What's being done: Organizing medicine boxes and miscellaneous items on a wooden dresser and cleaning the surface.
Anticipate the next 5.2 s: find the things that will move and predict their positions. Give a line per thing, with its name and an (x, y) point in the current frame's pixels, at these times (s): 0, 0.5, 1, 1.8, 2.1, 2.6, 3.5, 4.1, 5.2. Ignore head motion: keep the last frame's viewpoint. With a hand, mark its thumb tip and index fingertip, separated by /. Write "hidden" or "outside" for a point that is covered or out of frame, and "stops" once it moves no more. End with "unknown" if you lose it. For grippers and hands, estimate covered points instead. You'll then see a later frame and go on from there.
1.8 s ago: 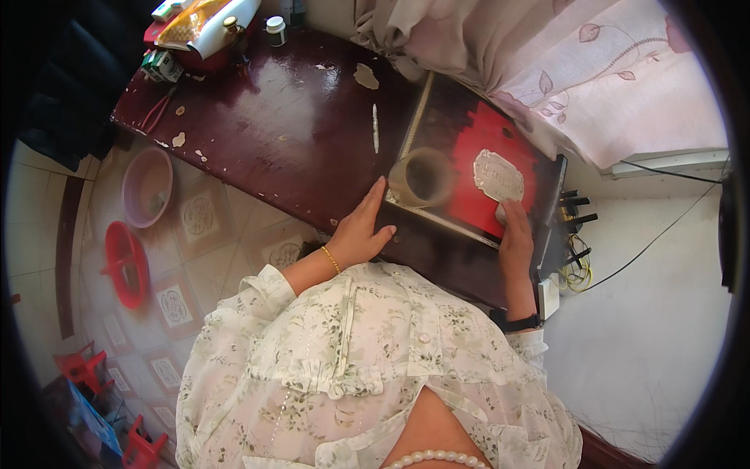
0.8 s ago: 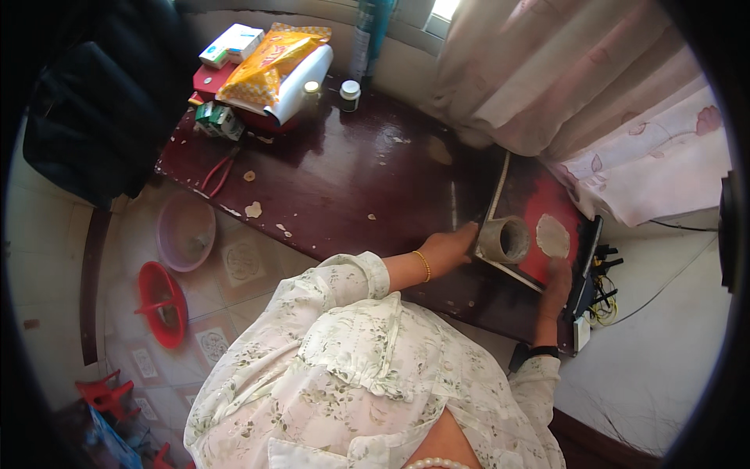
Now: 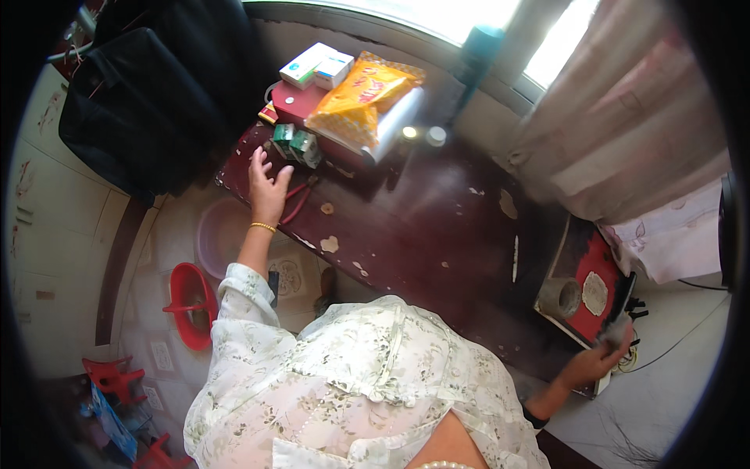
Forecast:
grey cleaning rag: (613, 334) (402, 228) (387, 197) (411, 186) (457, 202) (473, 212) (401, 198) hidden (509, 220)
pack of small green boxes: (295, 144) (303, 145) (247, 154) (254, 91) stops
red box stacked with medicine cartons and yellow bag: (346, 108) (346, 108) (346, 108) (346, 108) (346, 108) (349, 117) (351, 123) (357, 142) (396, 137)
small gold-capped bottle: (408, 137) (408, 137) (408, 137) (430, 154) (484, 176) (516, 197) (513, 178) stops
left hand: (291, 168)/(263, 146) (316, 156)/(285, 118) (253, 161)/(234, 124) (274, 88)/(266, 75) (274, 83)/(267, 75) (278, 82)/(281, 84) (285, 96)/(292, 100) (291, 100)/(295, 103) (319, 102)/(337, 104)
right hand: (609, 341)/(626, 323) (411, 238)/(399, 215) (392, 202)/(393, 187) (404, 178)/(426, 174) (457, 190)/(473, 189) (478, 198)/(497, 199) (418, 158)/(414, 154) (401, 192)/(409, 185) (545, 209)/(540, 212)

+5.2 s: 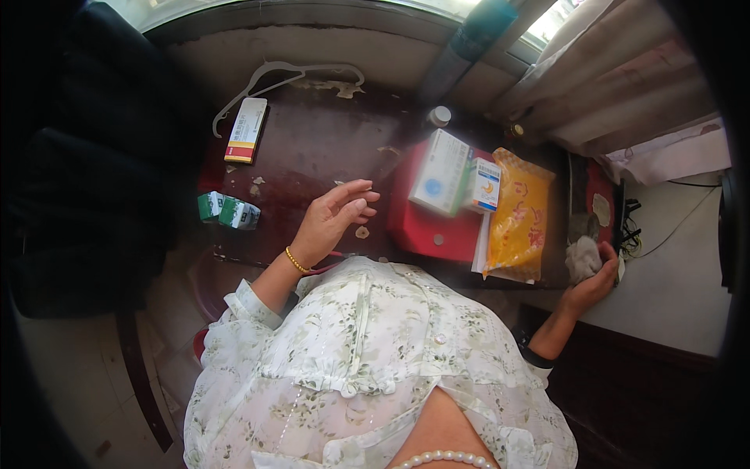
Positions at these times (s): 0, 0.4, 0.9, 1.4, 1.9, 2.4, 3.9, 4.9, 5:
grey cleaning rag: (582, 258) (363, 194) (395, 138) (399, 128) (310, 102) (341, 150) (303, 144) (329, 185) (335, 184)
red-handled pliers: (330, 260) (330, 260) (330, 260) (330, 260) (330, 260) (330, 260) (330, 260) (340, 243) (340, 243)
left hand: (362, 202)/(370, 183) (339, 171)/(362, 162) (402, 152)/(407, 132) (399, 132)/(403, 109) (317, 106)/(307, 87) (345, 155)/(332, 130) (310, 155)/(292, 134) (338, 263)/(340, 243) (335, 261)/(338, 243)
right hand: (610, 259)/(599, 243) (446, 225)/(440, 199) (435, 235)/(443, 196) (434, 234)/(434, 197) (438, 232)/(438, 196) (438, 231)/(437, 193) (356, 220)/(335, 184) (340, 223)/(325, 201) (344, 217)/(331, 194)

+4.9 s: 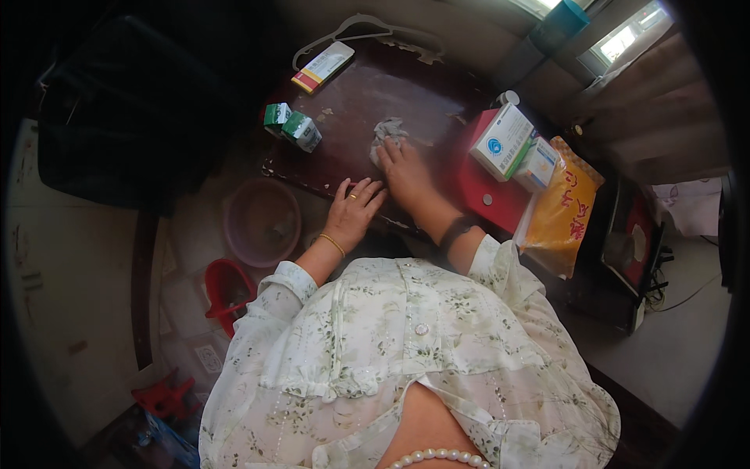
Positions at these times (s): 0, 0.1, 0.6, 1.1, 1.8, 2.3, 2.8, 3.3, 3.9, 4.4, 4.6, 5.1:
grey cleaning rag: (388, 135) (394, 135) (401, 128) (396, 92) (354, 88) (384, 62) (334, 53) (386, 42) (317, 119) (438, 85) (408, 96) (390, 100)
red-handled pliers: (381, 202) (381, 201) (358, 147) (365, 150) stops
white medicine box with yellow and red end: (323, 66) (323, 66) (323, 66) (323, 66) (342, 59) (352, 47) (329, 10) (330, 17) (328, 33) (332, 55) (346, 46) (367, 25)
white clothes hanger: (366, 26) (366, 26) (366, 26) (366, 26) (366, 26) (367, 26) outside outside (352, 8) (360, 34) (376, 30) (386, 13)
left hand: (374, 209)/(384, 189) (372, 206)/(382, 188) (368, 167)/(358, 142) (317, 92)/(314, 76) (324, 88)/(329, 52) (327, 69)/(346, 38) (304, 35)/outside (309, 40)/(327, 5) (302, 55)/(322, 22) (307, 78)/(326, 46) (320, 64)/(341, 34) (341, 41)/(364, 13)
right hand: (388, 174)/(379, 149) (393, 170)/(387, 144) (397, 155)/(393, 134) (390, 115)/(386, 98) (356, 103)/(346, 92) (384, 72)/(378, 59) (342, 70)/(334, 56) (385, 69)/(375, 54) (335, 146)/(318, 134) (427, 111)/(427, 91) (402, 121)/(400, 100) (390, 125)/(384, 105)

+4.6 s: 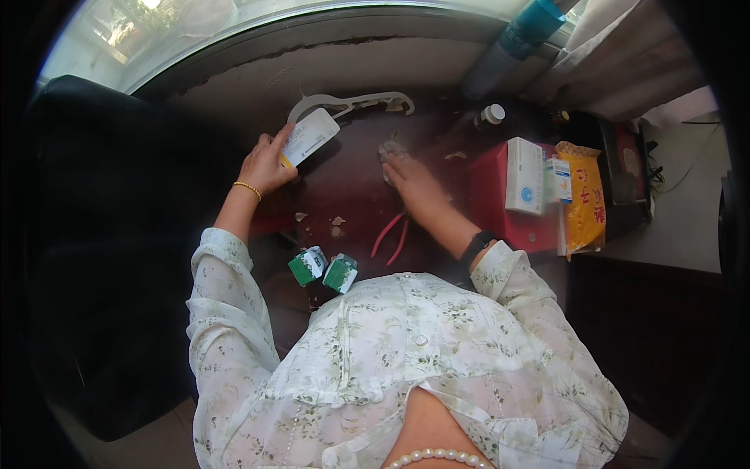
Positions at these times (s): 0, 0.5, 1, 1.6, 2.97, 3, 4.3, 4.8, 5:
grey cleaning rag: (393, 155) (379, 174) (379, 164) (364, 168) hidden hidden hidden hidden hidden
white medicine box with yellow and red end: (307, 137) (310, 100) (243, 150) (267, 177) (540, 219) (548, 224) (534, 273) (543, 276) (555, 283)
white clothes hanger: (328, 103) (321, 74) (250, 113) (311, 160) (654, 173) (662, 178) (606, 321) (609, 336) (620, 341)
left hand: (289, 169)/(289, 124) (289, 127)/(298, 85) (245, 173)/(216, 136) (263, 221)/(234, 175) (524, 279)/(576, 210) (535, 280)/(581, 216) (517, 267)/(541, 258) (527, 270)/(551, 261) (536, 277)/(563, 266)
right hand: (401, 184)/(387, 163) (395, 196)/(377, 178) (392, 187)/(372, 170) (380, 199)/(356, 185) (641, 252)/(648, 244) (646, 257)/(653, 250) (571, 373)/(572, 370) (582, 389)/(583, 387) (603, 391)/(601, 389)

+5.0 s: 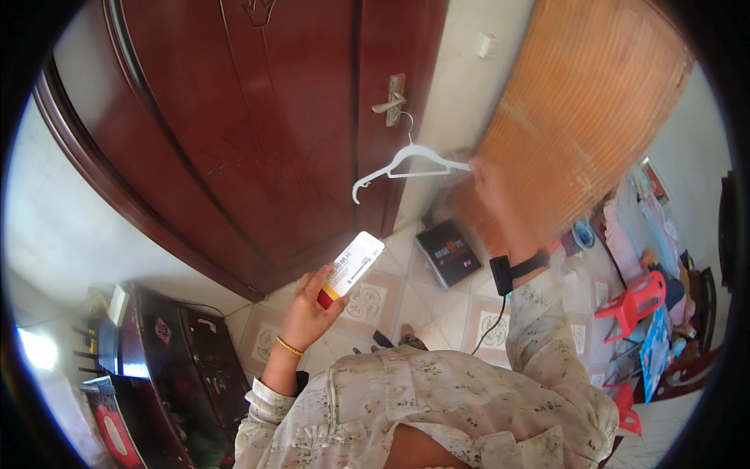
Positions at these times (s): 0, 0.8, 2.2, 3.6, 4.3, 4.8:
red box stacked with medicine cartons and yellow bag: (250, 299) (250, 299) (250, 299) (250, 299) hidden outside
white medicine box with yellow and red end: (350, 267) (318, 253) outside hidden hidden hidden
white clothes hanger: (415, 159) (365, 144) hidden hidden hidden hidden
left hand: (342, 301)/(329, 267) (332, 295)/(309, 276) outside unknown
right hand: (474, 166)/(472, 168) (366, 185)/(354, 173) outside unknown

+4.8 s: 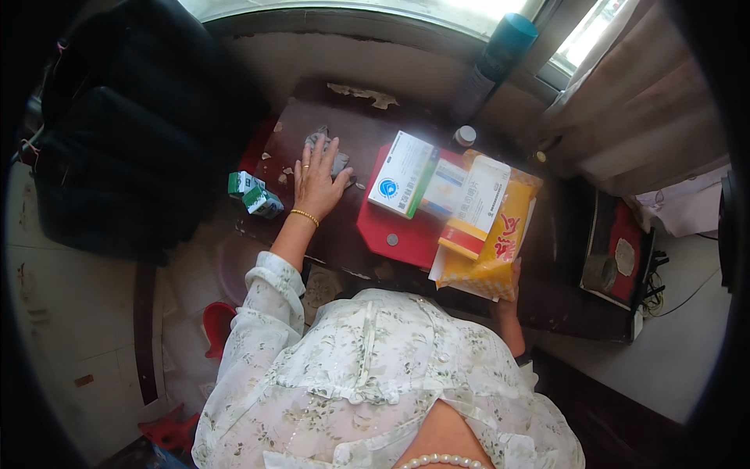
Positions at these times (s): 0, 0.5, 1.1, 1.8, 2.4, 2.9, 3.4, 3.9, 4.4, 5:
grey cleaning rag: (327, 154) (305, 188) (311, 227) (358, 239) (378, 256) stops
red box stacked with medicine cartons and yellow bag: (445, 215) (419, 199) (413, 189) (382, 169) (371, 172) (363, 159) (356, 131) stops
left hand: (353, 174)/(339, 142) (332, 214)/(330, 197) (334, 262)/(325, 227) (364, 260)/(375, 243) (284, 143)/(296, 142) (287, 126)/(301, 128) (276, 113)/(292, 112) (280, 116)/(296, 114) (280, 110)/(297, 112) (294, 107)/(297, 114)
right hand: (518, 263)/(498, 252) (499, 242)/(484, 232) (493, 240)/(477, 227) (460, 212)/(448, 200) (467, 205)/(443, 196) (447, 197)/(422, 187) (434, 150)/(411, 144) (428, 136)/(416, 126) (430, 139)/(423, 129) (453, 218)/(446, 209)

